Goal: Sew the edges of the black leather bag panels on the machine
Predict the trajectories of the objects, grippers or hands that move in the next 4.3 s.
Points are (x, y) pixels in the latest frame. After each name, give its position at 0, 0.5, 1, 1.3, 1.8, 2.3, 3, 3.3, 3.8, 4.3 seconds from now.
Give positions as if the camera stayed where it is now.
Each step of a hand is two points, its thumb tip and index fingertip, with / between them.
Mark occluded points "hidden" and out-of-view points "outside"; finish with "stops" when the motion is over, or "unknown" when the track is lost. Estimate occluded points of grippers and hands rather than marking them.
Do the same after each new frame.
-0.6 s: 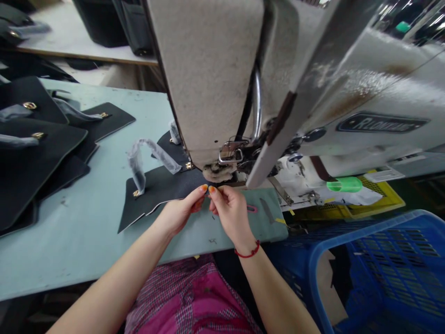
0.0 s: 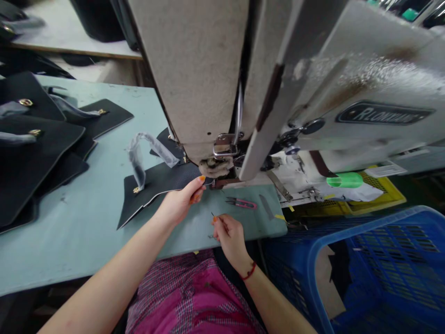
black leather bag panel with plastic-wrapped handle: (159, 184) (156, 184) (163, 210) (168, 228) (173, 222) (201, 231) (207, 248) (202, 248) (207, 256) (206, 241)
right hand: (216, 217)/(213, 230) (215, 221)/(210, 232) (216, 224)/(214, 232) (226, 207)/(218, 207) (199, 188)/(204, 207) (208, 187)/(219, 204) (212, 230)/(211, 222) (213, 233)/(212, 223) (217, 226)/(224, 240) (214, 211)/(223, 226)

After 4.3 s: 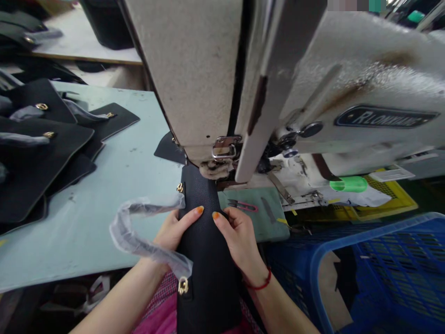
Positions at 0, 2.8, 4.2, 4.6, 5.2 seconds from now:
black leather bag panel with plastic-wrapped handle: (207, 243) (182, 199) hidden hidden (192, 192)
right hand: (214, 213)/(223, 228) (213, 181)/(208, 196) (297, 199)/(279, 202) unknown

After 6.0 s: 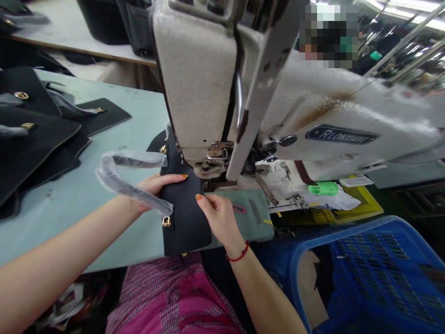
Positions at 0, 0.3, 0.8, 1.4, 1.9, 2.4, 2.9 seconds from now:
left hand: (187, 181)/(193, 179) (187, 177)/(194, 174) (186, 175)/(192, 173) (187, 175)/(191, 173) (189, 184)/(186, 178) (196, 191)/(194, 181) (193, 188)/(190, 181)
right hand: (198, 196)/(205, 212) (197, 193)/(207, 210) (197, 189)/(209, 206) (199, 189)/(205, 206) (212, 185)/(216, 195) (213, 182)/(219, 194) (213, 181)/(217, 193)

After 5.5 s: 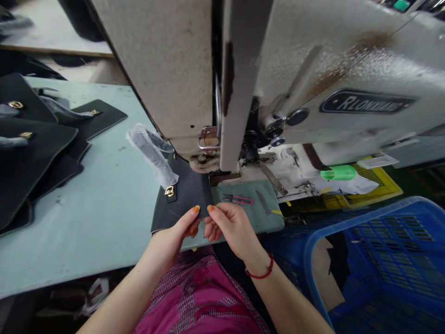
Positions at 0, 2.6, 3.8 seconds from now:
black leather bag panel with plastic-wrapped handle: (182, 181) (161, 183) (138, 203)
left hand: (196, 209)/(194, 228) (204, 204)/(206, 198) (185, 209)/(182, 170)
right hand: (209, 205)/(206, 224) (217, 204)/(211, 206) (201, 180)/(214, 197)

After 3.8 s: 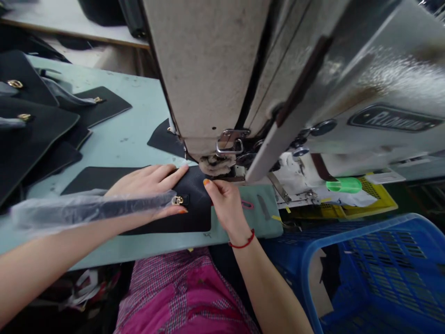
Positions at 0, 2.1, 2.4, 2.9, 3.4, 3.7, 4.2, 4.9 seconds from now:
black leather bag panel with plastic-wrapped handle: (139, 199) (134, 185) (135, 186) (125, 184) (127, 184) (125, 180) (143, 222) (135, 231)
right hand: (205, 181)/(217, 199) (208, 182)/(204, 199) (207, 174)/(201, 191) (208, 175)/(202, 191) (210, 209)/(201, 223) (209, 214)/(201, 227) (210, 213)/(205, 229) (194, 177)/(193, 198)

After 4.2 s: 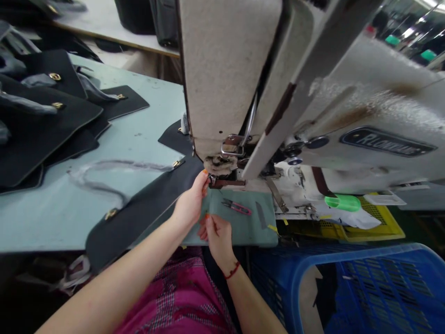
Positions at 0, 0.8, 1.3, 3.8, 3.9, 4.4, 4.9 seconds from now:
black leather bag panel with plastic-wrapped handle: (145, 212) (137, 218) (162, 241) (143, 259) (148, 266) (136, 266) (144, 289)
left hand: (207, 171)/(204, 186) (193, 162)/(203, 150) (208, 173)/(212, 158) (148, 209)/(145, 194) (159, 219)/(151, 196) (99, 197)/(126, 193) (136, 208)/(147, 207)
right hand: (208, 213)/(200, 229) (197, 176)/(194, 196) (202, 182)/(206, 201) (293, 223)/(284, 212) (204, 241)/(203, 222) (180, 217)/(174, 210) (177, 219)/(178, 212)

